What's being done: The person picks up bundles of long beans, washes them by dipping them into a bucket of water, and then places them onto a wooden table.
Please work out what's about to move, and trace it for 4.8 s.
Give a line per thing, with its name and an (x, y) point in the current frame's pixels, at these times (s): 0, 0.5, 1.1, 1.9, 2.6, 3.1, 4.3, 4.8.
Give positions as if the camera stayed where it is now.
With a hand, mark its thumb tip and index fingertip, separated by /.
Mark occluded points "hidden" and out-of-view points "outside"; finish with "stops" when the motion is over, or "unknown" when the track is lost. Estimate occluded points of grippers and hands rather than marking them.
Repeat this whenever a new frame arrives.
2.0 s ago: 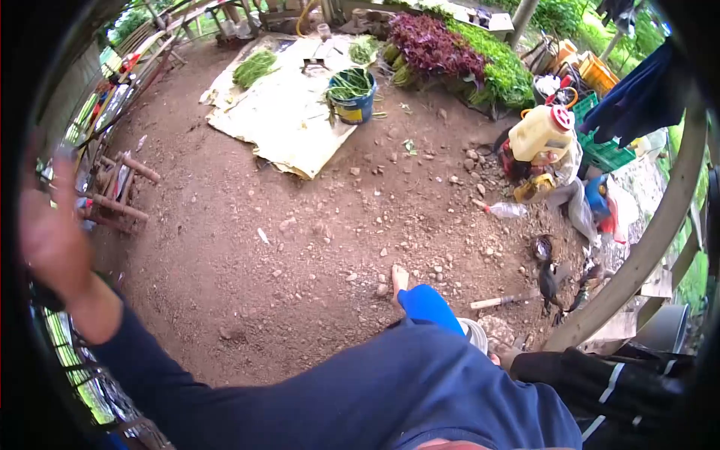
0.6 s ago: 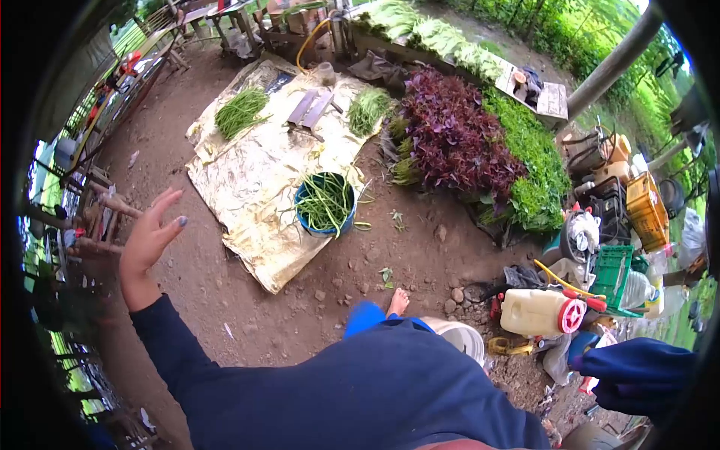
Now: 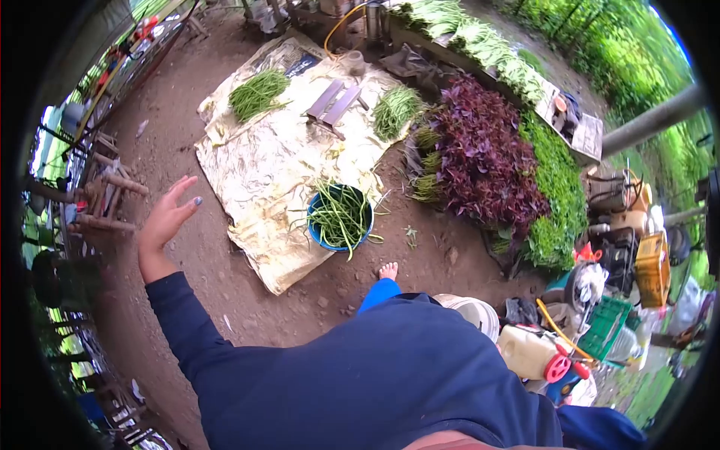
white plastic bucket: (472, 316) (479, 273) (466, 240) (437, 134) (410, 65) (389, 40) (360, 33) (359, 38)
left hand: (196, 203)/(194, 179) (251, 85)/(252, 75) (337, 5)/(339, 2) (288, 15)/(285, 21) (265, 21)/(261, 25) (341, 55)/(339, 57) (318, 67)/(314, 67) (325, 44)/(321, 50)
right hand: (491, 344)/(481, 351) (495, 291)/(487, 299) (492, 235)/(486, 241) (465, 116)/(461, 121) (415, 40)/(418, 41) (382, 14)/(386, 14) (361, 12)/(363, 11) (350, 24)/(353, 25)

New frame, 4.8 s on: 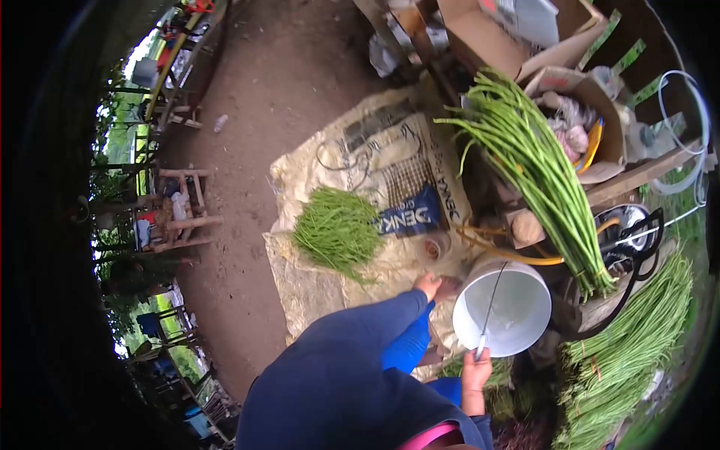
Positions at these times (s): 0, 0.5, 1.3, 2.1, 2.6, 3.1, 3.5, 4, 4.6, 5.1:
long bean bundle with pink and blue bands: (624, 343) (624, 343) (624, 343) (638, 346) (638, 349) (632, 344) (594, 396) (491, 433) (466, 421) (484, 412)
left hand: (442, 279)/(433, 274) (468, 314)/(464, 309) (564, 385)/(576, 375) (519, 395)/(525, 378) (507, 384)/(511, 367) (472, 352)/(469, 341) (523, 382)/(508, 357) (509, 418)/(514, 421) (475, 388)/(484, 389) (497, 386)/(503, 388)
right hand: (470, 350)/(474, 353) (537, 373)/(565, 373) (605, 352)/(617, 361) (620, 376)/(615, 372) (612, 386)/(606, 383) (596, 377)/(599, 370) outside/(571, 430) outside outside outside/(469, 448)

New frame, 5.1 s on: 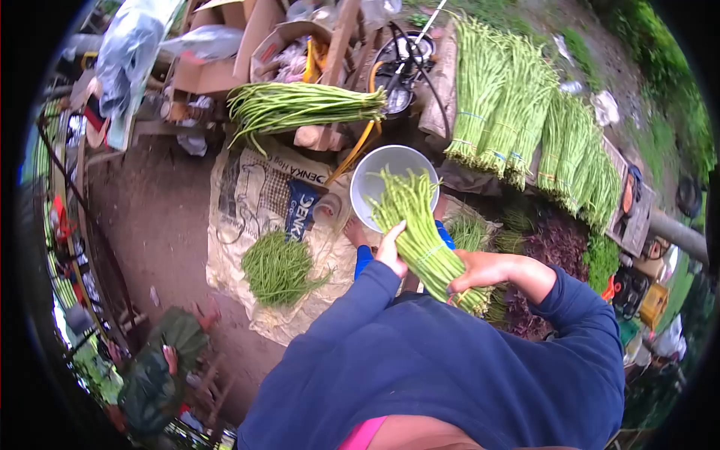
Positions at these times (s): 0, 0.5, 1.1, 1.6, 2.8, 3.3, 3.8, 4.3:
long bean bundle with pink and blue bands: (425, 245) (409, 220) (391, 195) (394, 193) (408, 205) (406, 203) stops
left hand: (403, 221)/(417, 219) (367, 208)/(374, 218) (367, 238)/(368, 240) (362, 238)/(363, 238) (378, 192)/(380, 195) (397, 205)/(392, 212) (399, 199)/(402, 200) (392, 192)/(397, 194)
right hand: (450, 293)/(435, 272) (419, 240)/(414, 240) (390, 189)/(386, 188) (402, 189)/(393, 196) (395, 169)/(399, 167) (407, 204)/(418, 202) (404, 205)/(415, 193) (395, 193)/(415, 187)

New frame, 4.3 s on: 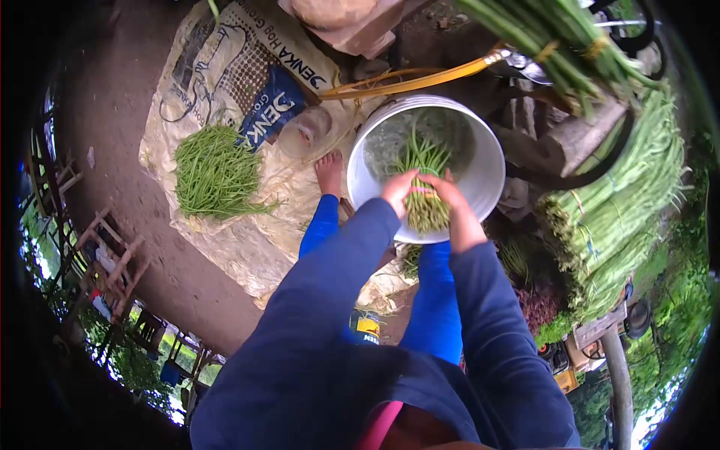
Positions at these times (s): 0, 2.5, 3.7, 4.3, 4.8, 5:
long bean bundle with pink and blue bands: (424, 183) outside stops
long bean bundle with yellow and blue bands: (659, 217) (659, 217) (659, 334) (506, 379) (436, 167) (448, 196)
left hand: (417, 170)/(423, 175) (216, 57)/(225, 59) (621, 364)/(589, 294) (489, 277)/(509, 278) (380, 205)/(381, 199) (386, 217)/(388, 213)

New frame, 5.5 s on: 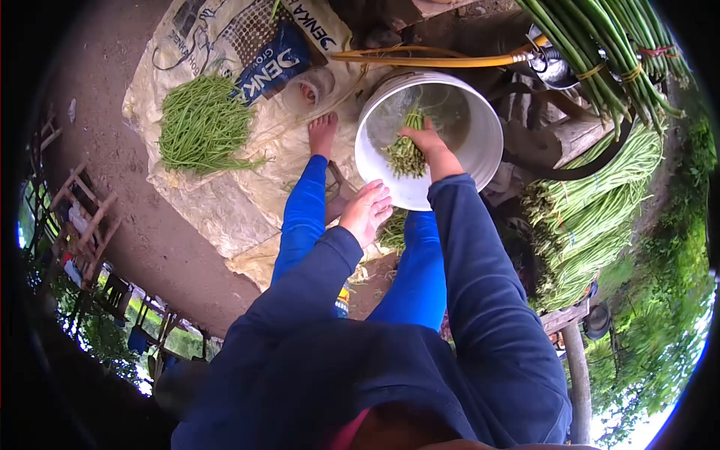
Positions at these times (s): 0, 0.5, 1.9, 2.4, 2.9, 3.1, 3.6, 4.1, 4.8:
long bean bundle with yellow and blue bands: (408, 146) (446, 171) (491, 406) hidden hidden hidden hidden hidden hidden
long bean bundle with blue band: (602, 159) (602, 159) (602, 159) (602, 159) (602, 159) (602, 159) (606, 160) (583, 402) (435, 145)
left hand: (379, 188)/(380, 182) (365, 195)/(369, 189) (288, 243)/(405, 198) unknown
right hand: (401, 137)/(421, 123) (451, 195)/(465, 166) unknown

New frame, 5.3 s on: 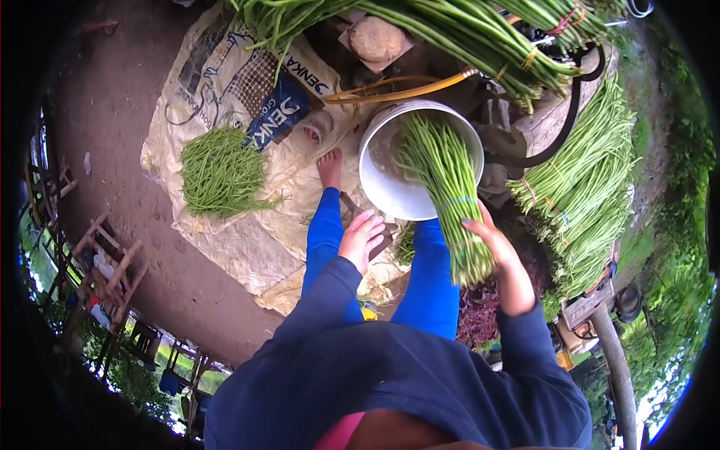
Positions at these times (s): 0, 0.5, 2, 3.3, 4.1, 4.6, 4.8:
long bean bundle with blue band: (450, 193) (428, 185) outside hidden hidden hidden hidden
left hand: (372, 218)/(373, 211) (377, 223)/(378, 217) (132, 28)/outside unknown
right hand: (466, 221)/(473, 195) (431, 194)/(436, 177) unknown

